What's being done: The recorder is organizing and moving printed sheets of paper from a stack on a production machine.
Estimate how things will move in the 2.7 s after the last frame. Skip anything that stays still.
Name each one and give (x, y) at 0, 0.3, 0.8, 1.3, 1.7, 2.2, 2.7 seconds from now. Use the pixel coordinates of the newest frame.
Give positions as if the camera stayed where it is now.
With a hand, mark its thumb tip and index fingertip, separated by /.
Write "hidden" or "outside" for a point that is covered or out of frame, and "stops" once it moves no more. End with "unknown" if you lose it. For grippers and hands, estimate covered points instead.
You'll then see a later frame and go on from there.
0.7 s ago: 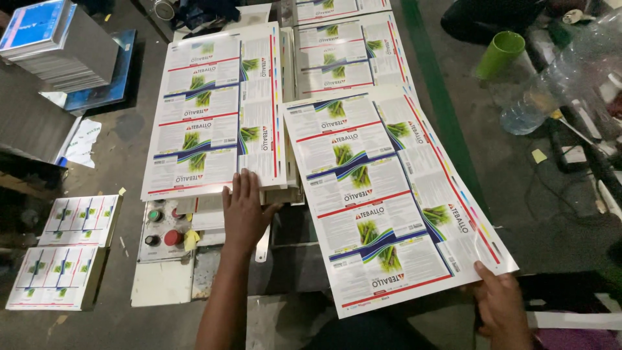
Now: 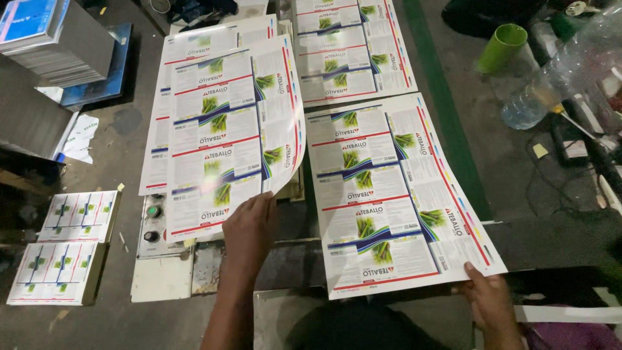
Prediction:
printed Teballo label sheet: (394, 191) (381, 175) (356, 57) stops
printed Teballo label sheet: (234, 136) (238, 137) (246, 148) (307, 179) (364, 176) (398, 184) (393, 189)
printed Teballo label sheet: (162, 112) (162, 112) (162, 112) (162, 112) (162, 112) (216, 108) (238, 138)
left hand: (273, 200)/(269, 196) (277, 206)/(273, 201) (296, 218)/(294, 209) (368, 255)/(363, 235) (274, 192)/(260, 173) (252, 189)/(246, 177) (269, 205)/(267, 199)
right hand: (468, 265)/(466, 258) (440, 243)/(438, 238) (425, 235)/(426, 225) (391, 245)/(382, 236) (450, 246)/(443, 241) (470, 263)/(466, 257) (463, 266)/(457, 261)

